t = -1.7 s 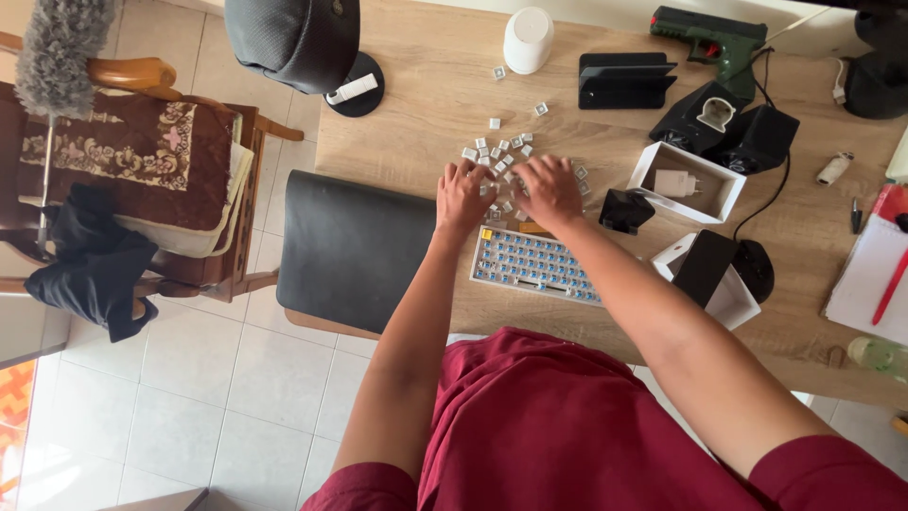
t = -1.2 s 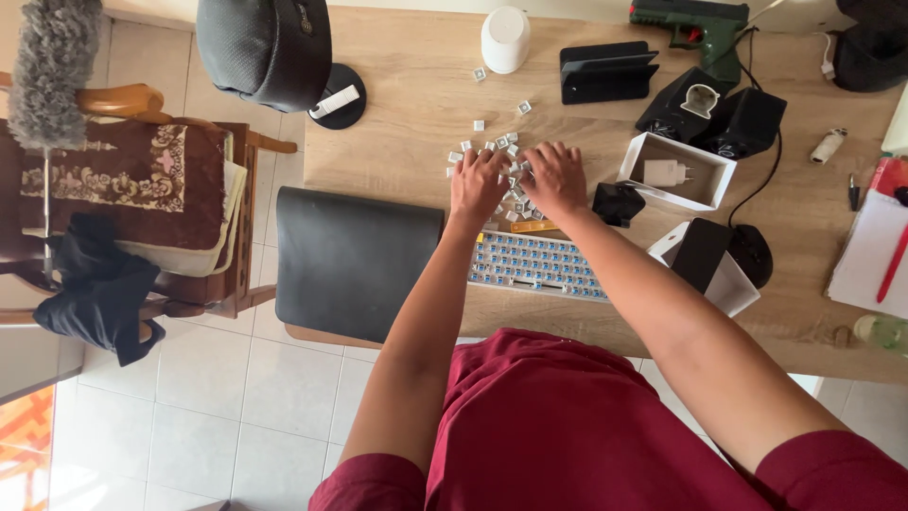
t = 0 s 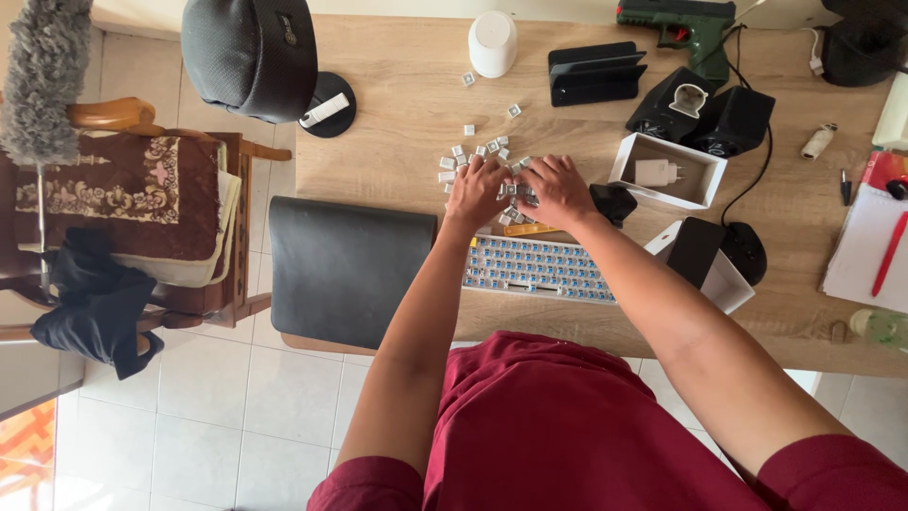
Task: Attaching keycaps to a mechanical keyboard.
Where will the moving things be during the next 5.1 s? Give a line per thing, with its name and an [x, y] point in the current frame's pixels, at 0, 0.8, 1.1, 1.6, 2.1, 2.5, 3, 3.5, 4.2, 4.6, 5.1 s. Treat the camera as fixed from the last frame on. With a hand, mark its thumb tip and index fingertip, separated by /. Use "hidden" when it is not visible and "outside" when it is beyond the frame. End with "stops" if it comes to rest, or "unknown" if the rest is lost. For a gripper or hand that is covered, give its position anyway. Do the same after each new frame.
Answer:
white keycap: hidden [544, 140] [536, 137] [535, 133] [535, 133] [535, 133] [536, 129] [573, 122] [560, 116] stops
left hand: [509, 199]/[508, 178] [509, 148]/[515, 148] [486, 177]/[485, 166] [495, 183]/[492, 164] [500, 184]/[501, 167] [495, 181]/[498, 167] [481, 179]/[486, 168] [478, 177]/[479, 165] [486, 178]/[484, 170] [498, 168]/[496, 155] [500, 160]/[498, 151]
right hand: [518, 200]/[524, 181] [546, 143]/[552, 134] [543, 140]/[547, 135] [530, 161]/[537, 149] [521, 175]/[530, 159] [526, 143]/[544, 138] [522, 133]/[543, 123] [566, 123]/[570, 118] [539, 145]/[544, 142] [525, 166]/[535, 155] [517, 153]/[530, 146]

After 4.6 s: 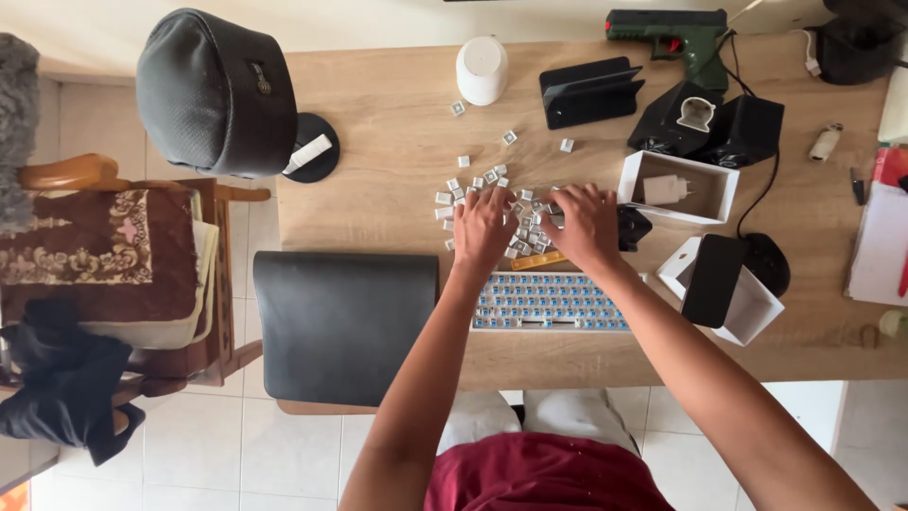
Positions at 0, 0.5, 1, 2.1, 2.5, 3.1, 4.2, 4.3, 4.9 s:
left hand: [512, 215]/[509, 202] [512, 204]/[509, 195] [509, 204]/[504, 194] [470, 285]/[470, 277] [477, 283]/[469, 282] [484, 280]/[469, 282] [482, 282]/[466, 279] [482, 282]/[467, 278] [480, 283]/[469, 272]
right hand: [540, 212]/[550, 201] [528, 194]/[541, 186] [529, 203]/[541, 180] [495, 287]/[497, 276] [492, 291]/[490, 276] [492, 286]/[498, 271] [491, 281]/[497, 274] stops

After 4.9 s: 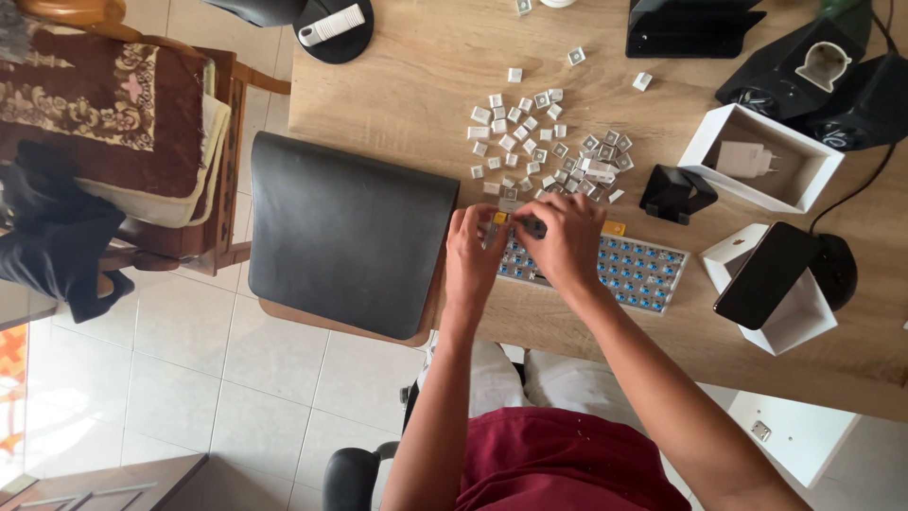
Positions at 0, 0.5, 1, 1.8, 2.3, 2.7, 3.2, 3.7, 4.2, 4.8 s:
right hand: [517, 227]/[520, 218] [513, 219]/[526, 208] [513, 218]/[523, 209] [521, 219]/[523, 225] [556, 130]/[561, 136] [539, 104]/[546, 91] [528, 130]/[545, 119] [583, 166]/[590, 167] [571, 195]/[578, 177] [584, 183]/[587, 170]

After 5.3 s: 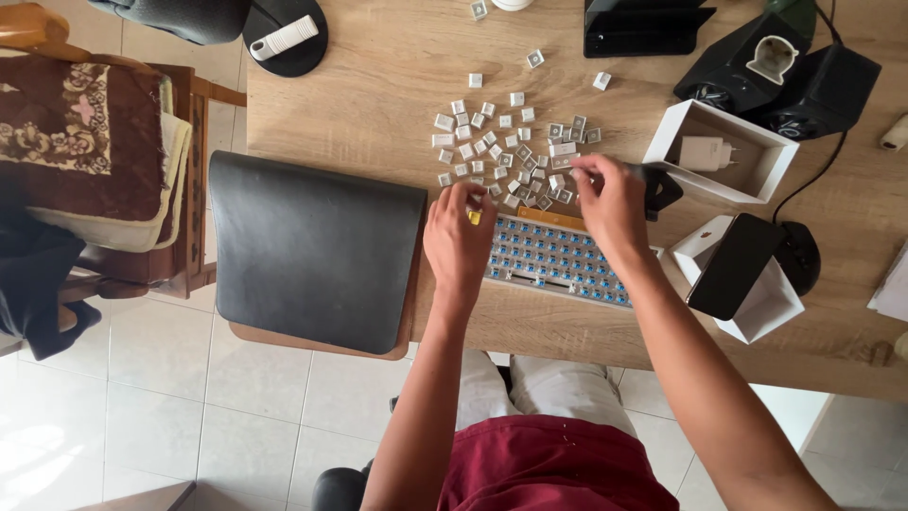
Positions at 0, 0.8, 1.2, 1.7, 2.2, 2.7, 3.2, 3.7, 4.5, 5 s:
left hand: [485, 194]/[479, 195] [515, 197]/[502, 185] [520, 189]/[511, 179] [530, 182]/[518, 174] [484, 204]/[479, 191] [491, 200]/[490, 185] [537, 167]/[514, 171] [539, 168]/[516, 172] [544, 172]/[518, 171] [527, 168]/[524, 171]
right hand: [575, 173]/[572, 163] [563, 175]/[574, 163] [572, 176]/[584, 165] [574, 165]/[587, 151] [557, 180]/[571, 171] [538, 173]/[550, 167] [551, 177]/[555, 168] [560, 170]/[565, 167] [553, 173]/[560, 166] [549, 178]/[561, 168]

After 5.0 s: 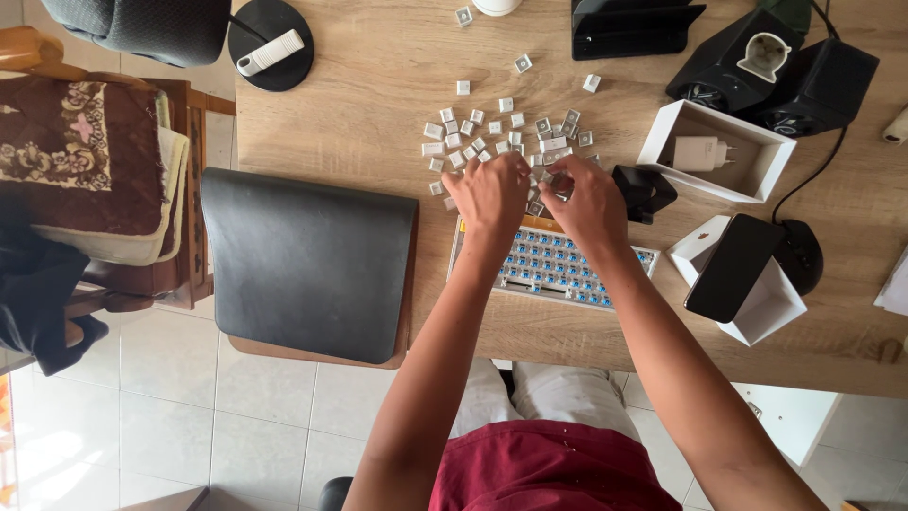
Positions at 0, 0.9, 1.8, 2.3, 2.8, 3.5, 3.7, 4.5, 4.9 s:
white keycap: hidden hidden [496, 171] [521, 157] [521, 150] [520, 149] [517, 148] [512, 148] [488, 151]
left hand: [521, 173]/[519, 176] [520, 174]/[514, 161] [491, 182]/[490, 167] [523, 175]/[514, 157] [519, 163]/[512, 147] [521, 163]/[509, 156] [525, 159]/[509, 137] [511, 159]/[482, 136] [487, 159]/[478, 141]
right hand: [543, 183]/[555, 172] [528, 174]/[541, 172] [503, 173]/[514, 166] [522, 161]/[522, 159] [529, 154]/[522, 149] [526, 154]/[524, 145] [522, 149]/[518, 142] [516, 161]/[511, 133] [528, 133]/[533, 120]

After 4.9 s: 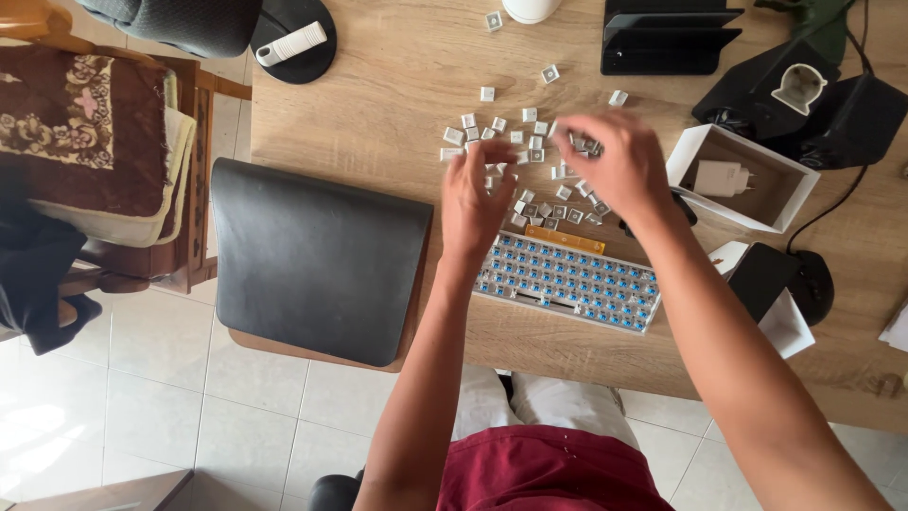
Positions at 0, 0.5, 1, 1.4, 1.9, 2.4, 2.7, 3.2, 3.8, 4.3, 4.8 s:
white keycap: [514, 159] hidden hidden hidden hidden [521, 247] [534, 255] [523, 257] [513, 251] stops
white keycap: hidden [561, 107] [529, 112] [528, 107] [562, 105] stops
left hand: [512, 167]/[505, 149] [492, 175]/[488, 171] [448, 168]/[458, 154] [455, 173]/[462, 164] [468, 229]/[481, 221] [516, 252]/[528, 253] [524, 261]/[535, 263] [491, 257]/[491, 254] [509, 251]/[486, 260] stops
right hand: [554, 143]/[560, 130] [559, 111]/[567, 97] [518, 111]/[536, 110] [511, 117]/[531, 102] [520, 150]/[526, 140] [530, 265]/[534, 256] [536, 270]/[550, 236] [522, 267]/[531, 253] [517, 260]/[520, 245] [522, 251]/[542, 221] [519, 253]/[531, 231]

